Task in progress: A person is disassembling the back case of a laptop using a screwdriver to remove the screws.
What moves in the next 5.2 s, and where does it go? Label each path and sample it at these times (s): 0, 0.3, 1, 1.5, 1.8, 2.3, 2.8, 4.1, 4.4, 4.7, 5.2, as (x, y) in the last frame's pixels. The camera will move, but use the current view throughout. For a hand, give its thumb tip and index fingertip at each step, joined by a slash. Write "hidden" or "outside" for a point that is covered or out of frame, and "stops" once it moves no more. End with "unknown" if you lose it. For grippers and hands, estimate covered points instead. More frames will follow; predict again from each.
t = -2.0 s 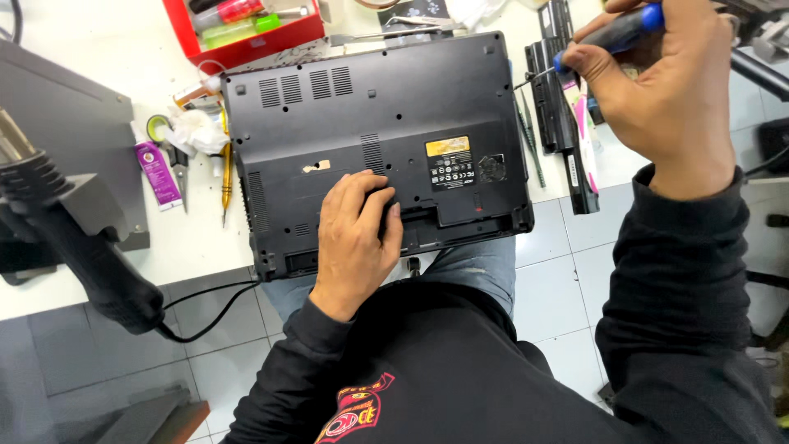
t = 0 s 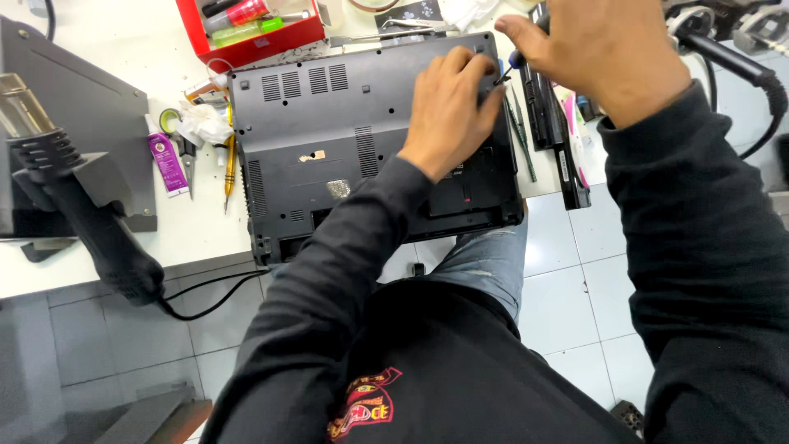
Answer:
blue and black screwdriver: hidden (524, 55) (533, 41) (553, 14) (542, 16) (562, 13) (559, 6) outside outside outside outside
black laptop: (375, 148) (375, 148) (375, 148) (375, 148) (375, 148) (375, 148) (375, 148) (374, 155) (372, 159) (373, 172) (370, 181)
left hand: (498, 91)/(487, 79) (523, 70)/(507, 74) (522, 71)/(508, 66) (485, 75)/(495, 61) (480, 62)/(479, 71) (460, 48)/(461, 54) (456, 45)/(465, 74) (469, 65)/(452, 37) (469, 76)/(446, 39) (465, 80)/(442, 46) (464, 92)/(441, 60)

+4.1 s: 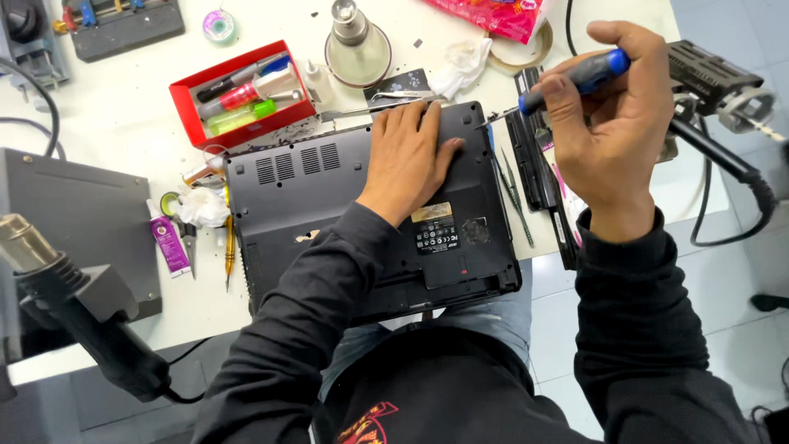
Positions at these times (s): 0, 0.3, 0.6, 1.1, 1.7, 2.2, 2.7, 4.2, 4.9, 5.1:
blue and black screwdriver: (567, 84) (557, 72) (551, 85) (524, 91) (502, 94) (484, 108) (492, 101) (486, 89) (491, 93) (491, 86)
black laptop: (370, 216) (367, 218) (368, 233) (365, 242) (364, 240) (367, 239) (369, 235) (369, 237) (369, 243) (371, 244)
left hand: (457, 134)/(438, 106) (458, 143)/(433, 108) (454, 149)/(428, 117) (453, 161)/(429, 131) (451, 163)/(440, 128) (462, 155)/(452, 128) (482, 119)/(482, 121) (476, 120)/(479, 120) (423, 101)/(436, 69) (400, 111)/(414, 89)
right hand: (551, 69)/(589, 34) (547, 55)/(585, 24) (546, 71)/(582, 39) (507, 82)/(540, 46) (482, 95)/(501, 56) (475, 118)/(468, 87) (489, 105)/(467, 77) (475, 108)/(473, 67) (475, 107)/(475, 70) (462, 103)/(481, 70)

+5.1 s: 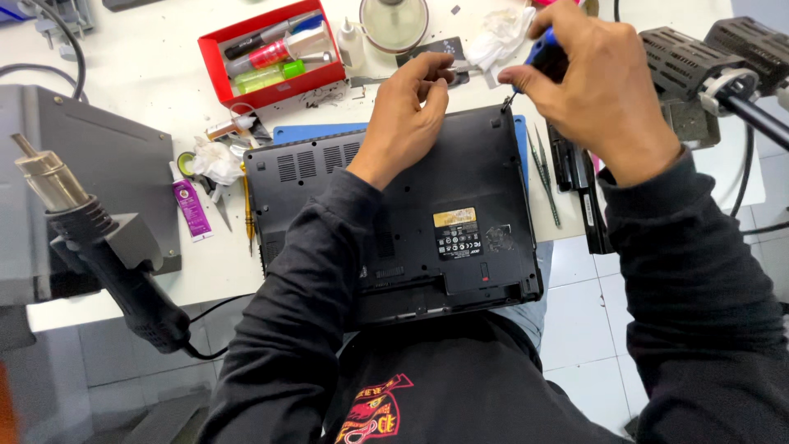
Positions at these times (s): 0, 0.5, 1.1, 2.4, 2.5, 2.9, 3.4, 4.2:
blue and black screwdriver: (538, 59) (524, 71) (533, 64) (548, 58) (544, 63) (532, 71) stops
left hand: (437, 82)/(452, 61) (421, 94)/(431, 80) (430, 100)/(438, 83) (468, 129)/(465, 109) stops
right hand: (505, 76)/(529, 41) (513, 90)/(512, 46) (500, 80)/(521, 36) (506, 81)/(542, 24) (515, 84)/(534, 31) (513, 93)/(523, 64) (513, 97)/(517, 54) (505, 95)/(524, 57)

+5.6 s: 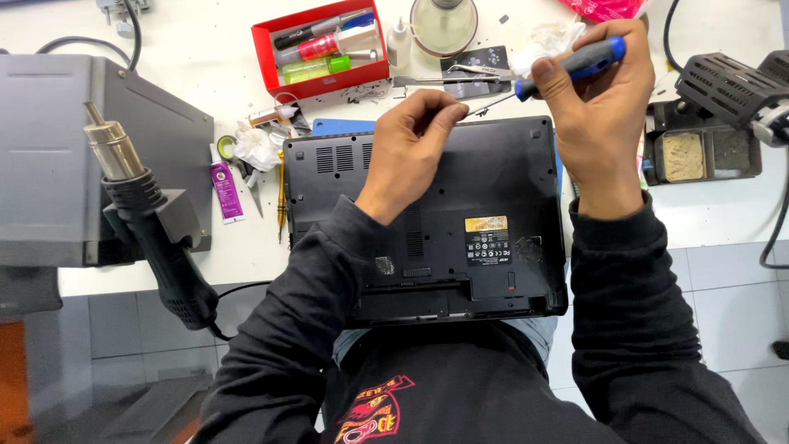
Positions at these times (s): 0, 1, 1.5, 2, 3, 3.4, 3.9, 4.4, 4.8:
blue and black screwdriver: (555, 74) (528, 84) (486, 90) (467, 95) (446, 96) (451, 100) (443, 88) (454, 87) (441, 92)
left hand: (459, 109)/(460, 115) (418, 106)/(431, 120) (418, 157)/(408, 129) (418, 158)/(408, 130) (448, 114)/(446, 120) (453, 117)/(451, 117) (441, 113)/(450, 111) (442, 116)/(451, 115) (438, 129)/(445, 109)
right hand: (535, 55)/(580, 49) (501, 84)/(557, 39) (461, 96)/(487, 54) (444, 114)/(452, 70) (441, 101)/(430, 77) (441, 94)/(445, 80) (443, 96)/(420, 65) (435, 91)/(449, 74) (450, 98)/(436, 80)

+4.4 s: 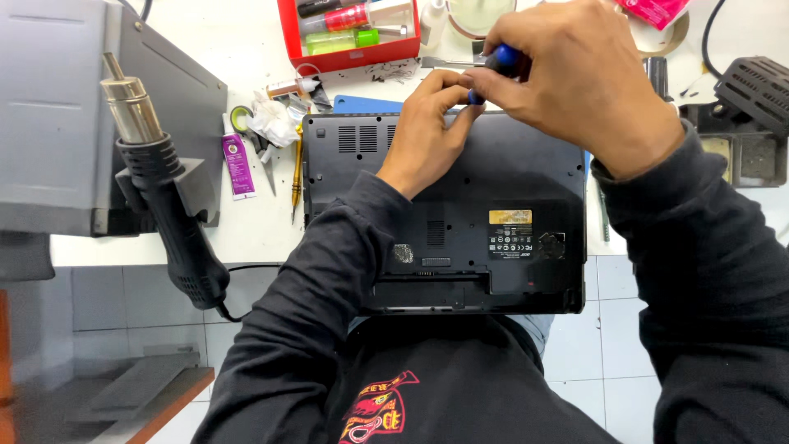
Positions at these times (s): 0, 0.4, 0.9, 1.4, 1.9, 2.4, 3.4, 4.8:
blue and black screwdriver: (493, 72) (480, 77) (485, 71) (506, 84) (499, 86) (513, 81) (475, 68) (363, 73)
left hand: (471, 102)/(481, 102) (466, 116)/(475, 96) (442, 115)/(452, 87) (448, 129)/(453, 121) (441, 126)/(441, 132) (406, 118)/(419, 137) (362, 132)/(373, 118) (384, 115)/(371, 102)
right hand: (473, 74)/(490, 58) (488, 84)/(476, 63) (477, 82)/(473, 40) (507, 71)/(524, 41) (505, 70)/(523, 48) (530, 60)/(549, 37) (481, 50)/(496, 17) (360, 89)/(360, 62)

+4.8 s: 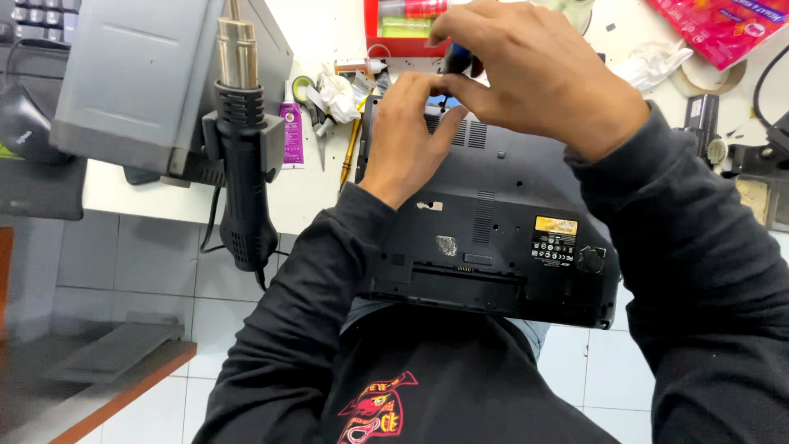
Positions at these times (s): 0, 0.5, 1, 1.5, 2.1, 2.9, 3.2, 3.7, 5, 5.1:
blue and black screwdriver: (456, 62) (458, 66) (476, 67) (465, 57) (467, 53) (491, 55) (523, 56) (535, 63) (552, 60) (548, 60)
left hand: (459, 107)/(448, 92) (459, 92)/(456, 93) (464, 96)/(455, 101) (451, 90)/(454, 91) (449, 104)/(451, 86) (438, 108)/(447, 90) (452, 104)/(452, 86) (461, 106)/(462, 100) (437, 102)/(444, 106) (439, 105)/(446, 106)
right hand: (449, 77)/(457, 50) (465, 64)/(452, 46) (454, 58)/(466, 29) (463, 61)/(451, 27) (453, 61)/(471, 47) (487, 63)/(479, 38) (524, 64)/(526, 37) (542, 68)/(553, 34) (572, 57)/(584, 30) (567, 58)/(581, 31)

